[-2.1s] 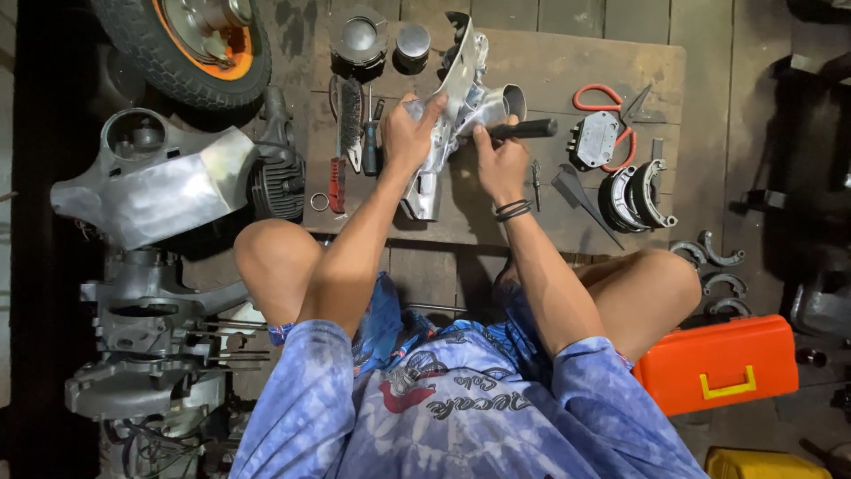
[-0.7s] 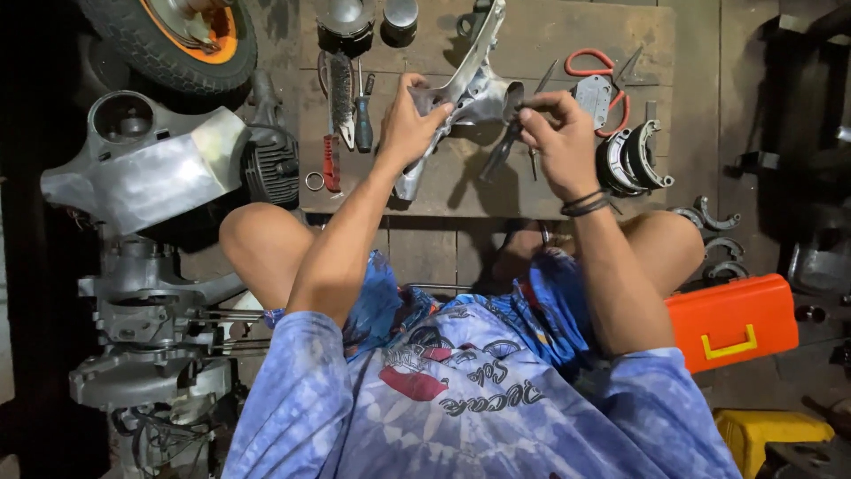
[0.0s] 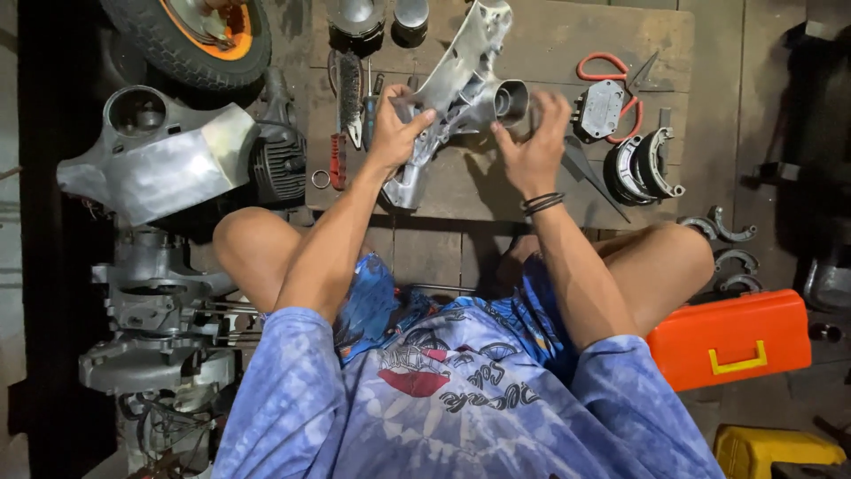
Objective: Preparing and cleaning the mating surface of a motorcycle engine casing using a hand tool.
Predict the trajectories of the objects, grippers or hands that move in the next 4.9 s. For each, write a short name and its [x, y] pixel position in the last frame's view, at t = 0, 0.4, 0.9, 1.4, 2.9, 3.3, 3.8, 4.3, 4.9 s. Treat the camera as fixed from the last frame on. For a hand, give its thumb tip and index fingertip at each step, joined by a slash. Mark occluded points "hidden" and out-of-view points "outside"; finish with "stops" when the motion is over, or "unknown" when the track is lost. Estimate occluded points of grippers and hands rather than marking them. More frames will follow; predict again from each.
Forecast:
polished aluminium casing with round socket: [455, 101] [468, 113] [464, 118] [468, 111] [482, 111] stops
left hand: [432, 116]/[415, 95] [441, 119]/[421, 89] [440, 123]/[414, 104] [437, 142]/[389, 99] [453, 141]/[421, 106] stops
right hand: [495, 125]/[536, 93] [488, 146]/[529, 97] [484, 146]/[518, 102] [479, 162]/[490, 151] [483, 159]/[485, 147] [485, 150]/[486, 143] [488, 155]/[488, 145] [487, 155]/[482, 146] [487, 153]/[491, 146]

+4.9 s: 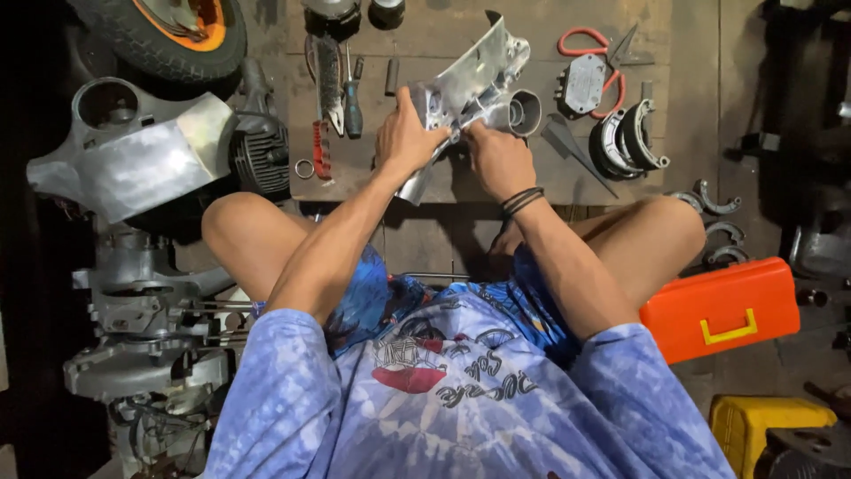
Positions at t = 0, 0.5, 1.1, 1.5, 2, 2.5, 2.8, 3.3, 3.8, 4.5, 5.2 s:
left hand: [443, 131]/[408, 100] [444, 132]/[409, 100] [442, 131]/[408, 100] [443, 130]/[409, 101] [443, 131]/[408, 100] [444, 131]/[410, 98] [446, 131]/[412, 100] [449, 132]/[415, 99] [451, 132]/[418, 98] [443, 138]/[415, 89] [439, 131]/[410, 82]

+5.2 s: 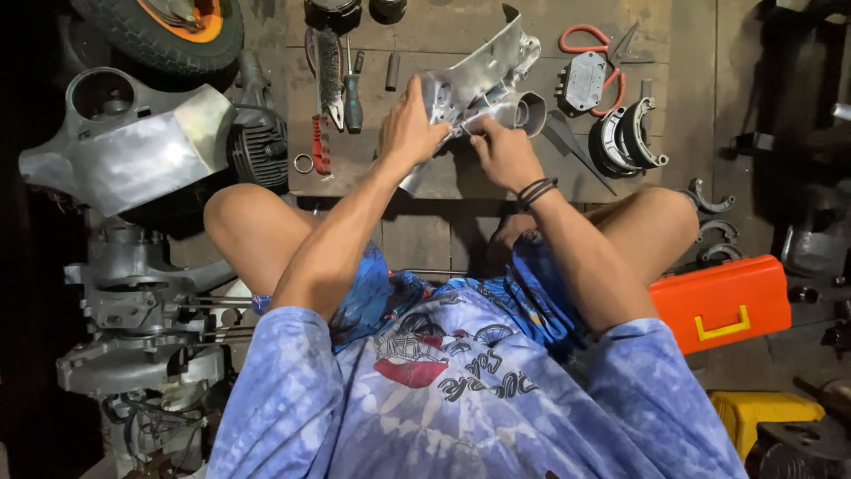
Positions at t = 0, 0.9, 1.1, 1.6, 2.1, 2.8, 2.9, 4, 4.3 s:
polished aluminium casing with round socket: [476, 92] [469, 94] [470, 92] [471, 95] [472, 92] [472, 95] [471, 93] [455, 100] [455, 100]
left hand: [442, 128]/[414, 78] [435, 130]/[412, 83] [434, 127]/[415, 87] [437, 127]/[412, 84] [439, 125]/[407, 77] [438, 127]/[412, 84] [437, 126]/[414, 87] [436, 145]/[380, 88] [440, 143]/[379, 89]
right hand: [479, 141]/[476, 130] [473, 141]/[473, 128] [469, 142]/[474, 128] [472, 139]/[475, 128] [470, 140]/[474, 131] [472, 139]/[476, 130] [472, 135]/[478, 128] [455, 148]/[455, 141] [454, 148]/[452, 143]

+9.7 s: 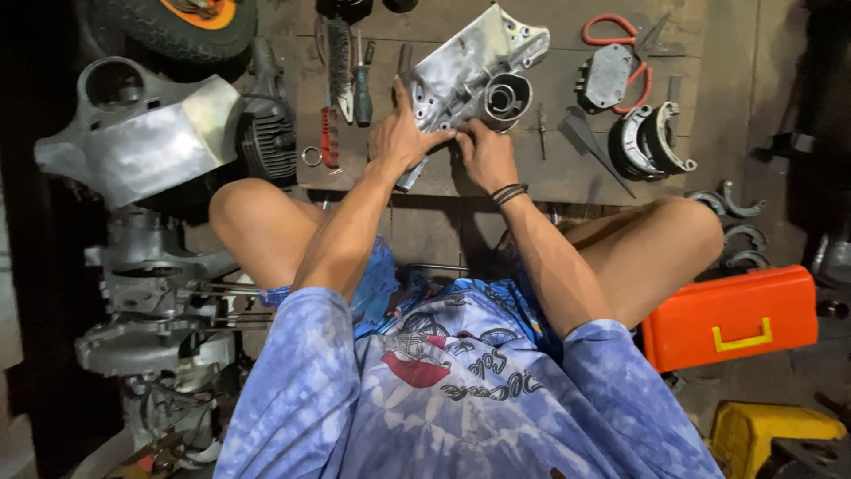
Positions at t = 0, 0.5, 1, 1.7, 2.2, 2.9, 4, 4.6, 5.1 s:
dark rolled abrasive hand tool: hidden hidden hidden hidden hidden hidden hidden [458, 112] [556, 70]
right hand: [463, 137]/[465, 135] [463, 137]/[465, 133] [464, 140]/[468, 137] [463, 140]/[468, 136] [461, 137]/[468, 136] [461, 143]/[466, 136] [464, 132]/[467, 129] [466, 128]/[468, 126] [559, 81]/[547, 73]

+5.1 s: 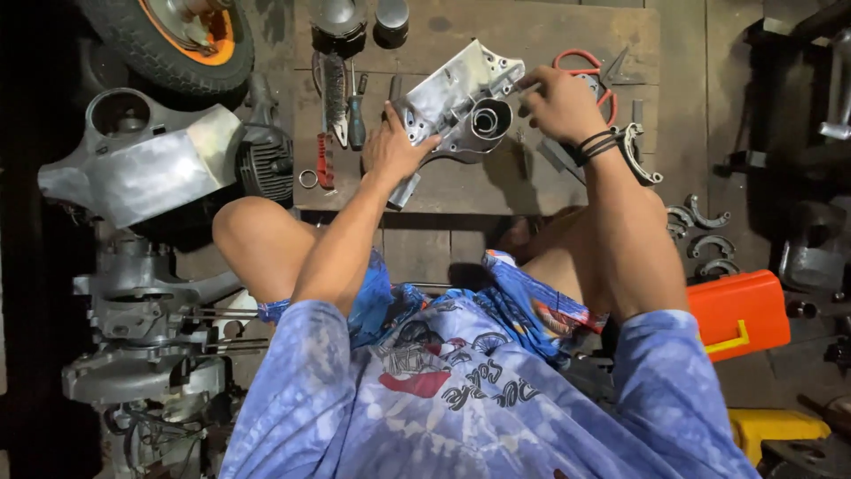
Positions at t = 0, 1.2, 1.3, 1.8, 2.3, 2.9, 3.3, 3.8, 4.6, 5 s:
dark rolled abrasive hand tool: [531, 89] [513, 135] [510, 136] [491, 153] [487, 148] [487, 152] [487, 142] [501, 140] [509, 135] [510, 134]
left hand: [438, 138]/[382, 103] [437, 113]/[415, 86] [437, 114]/[416, 89] [423, 128]/[401, 105] [416, 104]/[394, 98] [373, 96]/[349, 57] [387, 169]/[370, 109] [396, 159]/[383, 105] [407, 161]/[387, 102] [417, 161]/[386, 101]
right hand: [533, 99]/[522, 93] [513, 140]/[522, 129] [508, 146]/[519, 134] [493, 162]/[505, 150] [491, 160]/[500, 144] [492, 162]/[503, 148] [494, 147]/[500, 138] [511, 151]/[516, 141] [514, 144]/[526, 135] [517, 143]/[527, 134]

